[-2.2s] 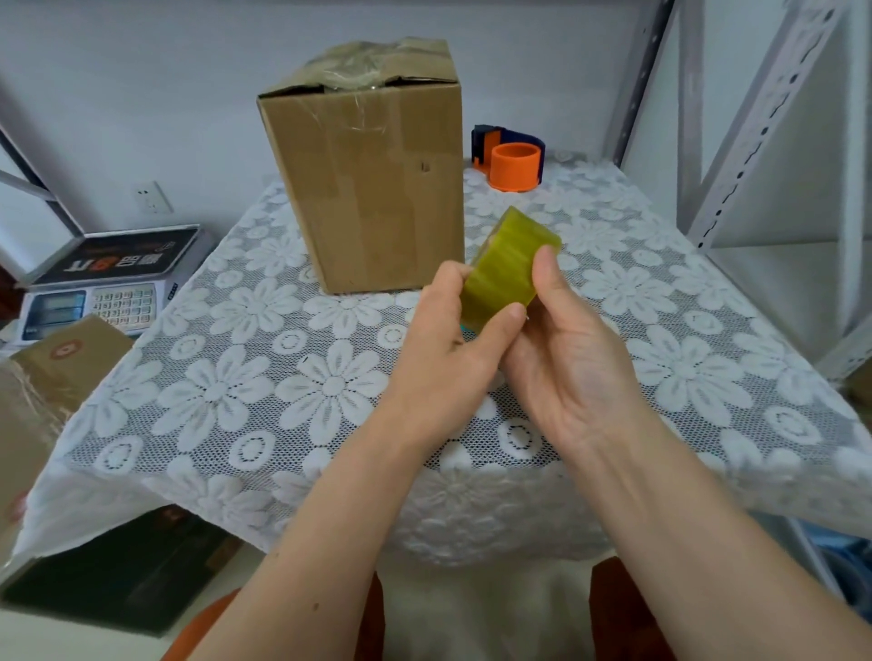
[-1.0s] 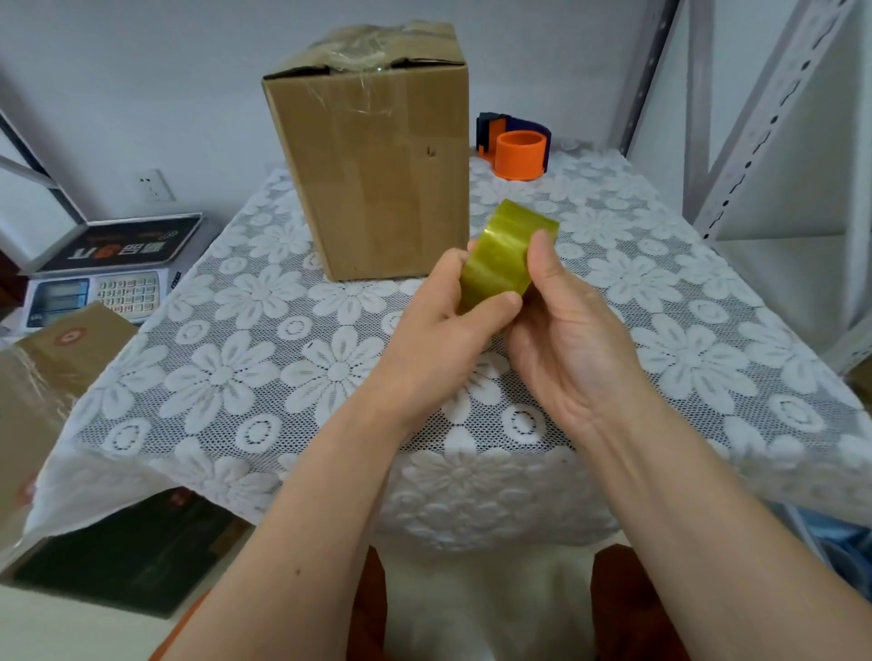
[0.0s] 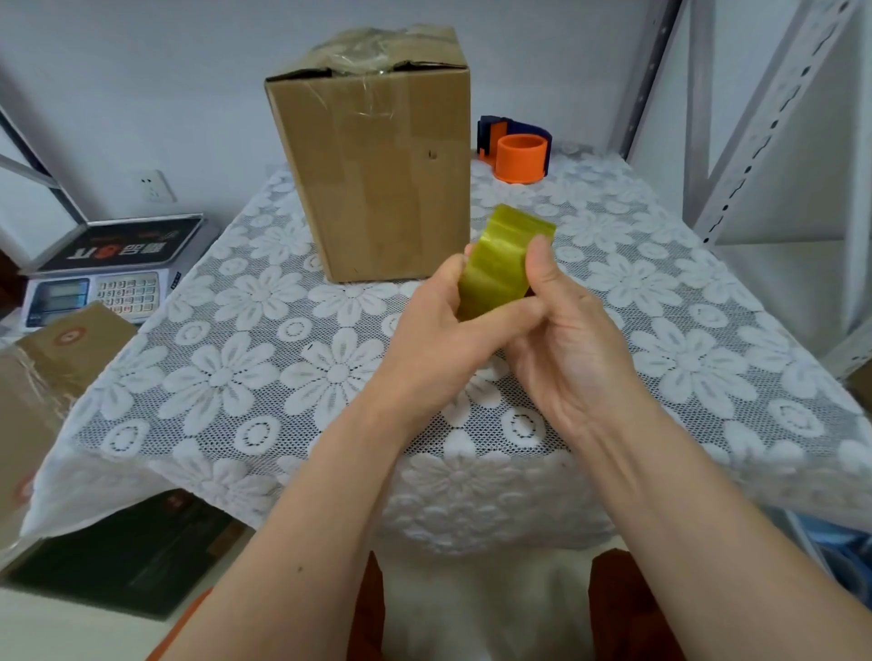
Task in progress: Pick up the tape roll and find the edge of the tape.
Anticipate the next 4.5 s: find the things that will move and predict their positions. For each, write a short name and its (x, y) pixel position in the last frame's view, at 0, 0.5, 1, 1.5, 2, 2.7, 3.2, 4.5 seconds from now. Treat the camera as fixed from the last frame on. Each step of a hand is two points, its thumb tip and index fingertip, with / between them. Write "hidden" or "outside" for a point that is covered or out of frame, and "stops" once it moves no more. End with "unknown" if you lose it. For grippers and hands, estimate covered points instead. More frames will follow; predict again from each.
yellow tape roll: (504, 262) (504, 265) (537, 236) (539, 227) (537, 234) (541, 237) (545, 232) (538, 244)
left hand: (536, 310)/(520, 290) (519, 297)/(528, 282) (537, 293)/(512, 284) (498, 282)/(486, 266) (487, 280)/(492, 285) (506, 277)/(500, 282) (507, 275)/(496, 280) (490, 293)/(485, 290)
right hand: (533, 242)/(472, 251) (540, 238)/(478, 247) (573, 227)/(515, 230) (528, 246)/(507, 258) (513, 251)/(492, 276) (535, 248)/(512, 275) (536, 239)/(509, 262) (521, 241)/(513, 300)

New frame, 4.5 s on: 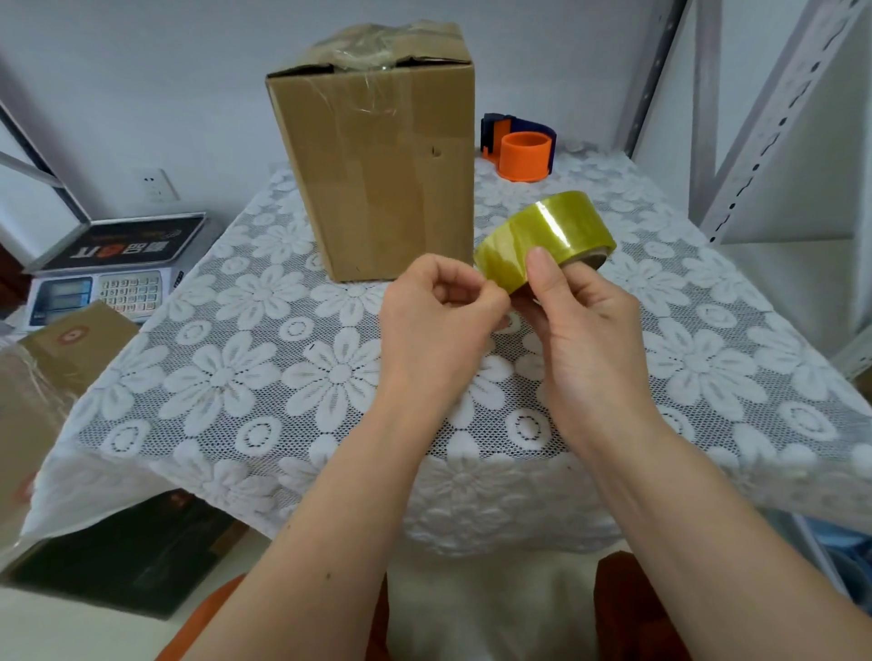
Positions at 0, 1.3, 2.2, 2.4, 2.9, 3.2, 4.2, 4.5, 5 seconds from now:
yellow tape roll: (544, 243) (546, 243) (542, 260) (543, 261) (542, 260) (560, 250) (552, 256) (543, 260) (538, 258)
left hand: (494, 293)/(489, 290) (478, 287)/(491, 287) (507, 294)/(513, 299) (510, 297)/(516, 300) (513, 287)/(522, 289) (514, 255)/(528, 289) (476, 269)/(486, 274) (479, 274)/(488, 278) (486, 282)/(483, 283)
right hand: (526, 240)/(517, 300) (493, 277)/(489, 309) (568, 251)/(534, 249) (573, 248)/(538, 238) (580, 249)/(543, 236) (582, 242)/(554, 234) (520, 261)/(519, 255) (531, 259)/(532, 253) (546, 246)/(526, 246)

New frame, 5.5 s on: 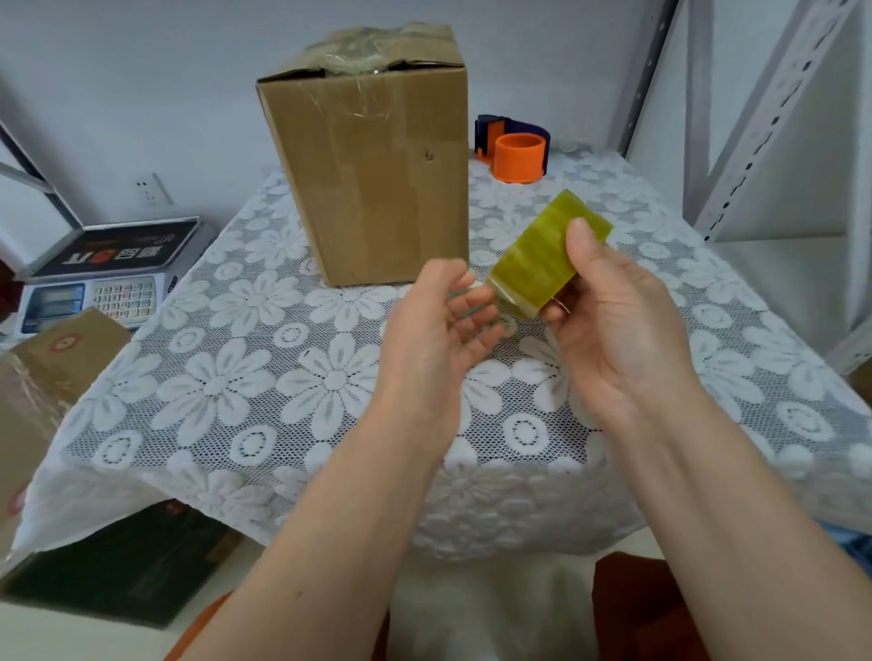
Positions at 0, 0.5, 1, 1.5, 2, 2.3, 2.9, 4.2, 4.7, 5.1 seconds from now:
yellow tape roll: (549, 253) (544, 255) (478, 261) (477, 266) (491, 239) (504, 262) (480, 257) stops
left hand: (466, 264)/(481, 278) (528, 295)/(526, 300) (474, 261)/(467, 280) (476, 267)/(476, 271) (490, 281)/(468, 229) (501, 296)/(496, 256) (479, 261)/(484, 265) (470, 253)/(478, 259) (470, 251)/(477, 259) (480, 265)/(456, 237)
right hand: (564, 225)/(547, 238) (559, 215)/(531, 237) (497, 313)/(503, 255) (499, 304)/(499, 305) (523, 287)/(527, 278) (527, 276)/(528, 267) (519, 280)/(567, 198) (502, 266)/(505, 259) (506, 262)/(505, 266) (509, 256)/(509, 264)

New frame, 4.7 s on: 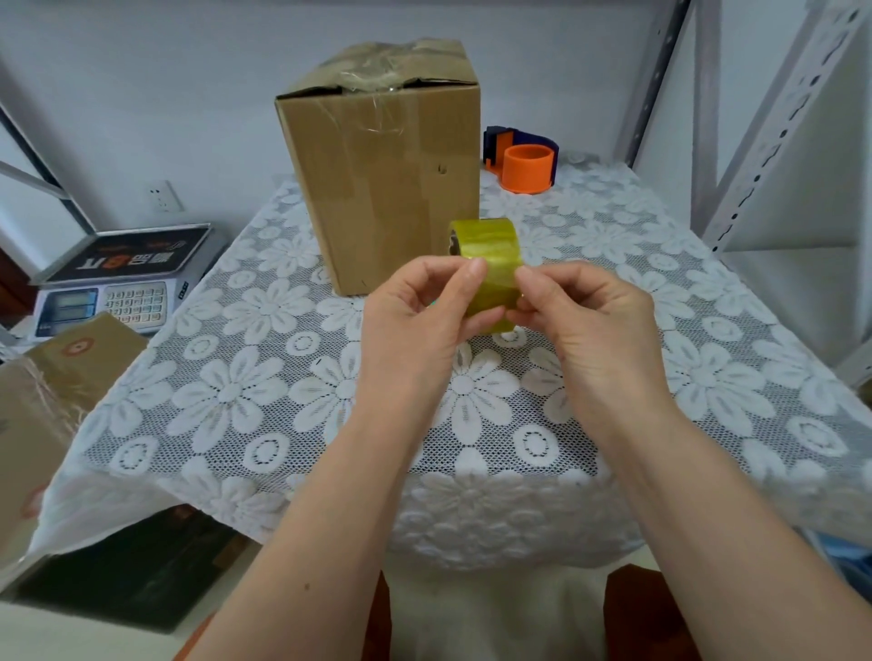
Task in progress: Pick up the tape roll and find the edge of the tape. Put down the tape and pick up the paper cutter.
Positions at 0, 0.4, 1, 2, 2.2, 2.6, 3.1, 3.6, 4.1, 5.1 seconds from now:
yellow tape roll: (486, 273) (485, 270) (484, 268) (482, 284) (494, 291) (513, 292) (511, 303) (527, 306) (598, 273) (593, 157)
left hand: (482, 265)/(489, 271) (492, 278)/(468, 250) (495, 279)/(483, 291) (480, 279)/(451, 259) (484, 283)/(471, 263) (504, 305)/(508, 257) (502, 287)/(503, 294) (515, 319)/(501, 228) (552, 270)/(536, 238) (553, 175)/(553, 165)
right hand: (517, 274)/(517, 279) (521, 269)/(520, 277) (512, 272)/(522, 282) (524, 267)/(554, 260) (508, 281)/(519, 267) (529, 276)/(529, 235) (512, 292)/(523, 285) (540, 309)/(542, 295) (585, 291)/(591, 291) (553, 209)/(551, 191)

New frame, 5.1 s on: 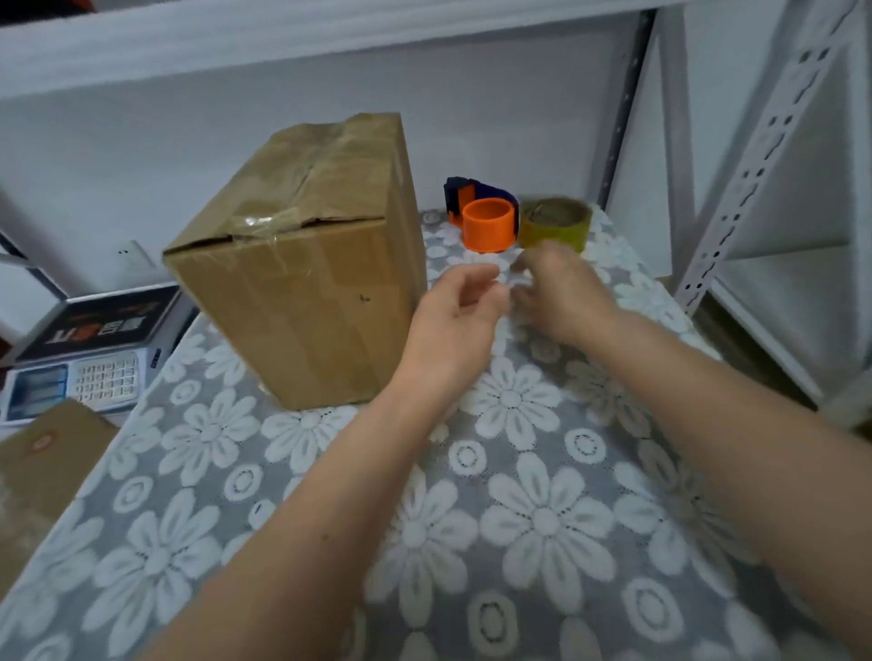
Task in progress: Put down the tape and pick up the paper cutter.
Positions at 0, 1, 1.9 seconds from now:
small teal paper cutter: hidden (440, 434) (589, 241)
left hand: (500, 283)/(502, 265) (432, 372)/(468, 365) (504, 285)/(480, 307)
right hand: (515, 287)/(513, 264) (438, 445)/(454, 422) (606, 249)/(602, 232)

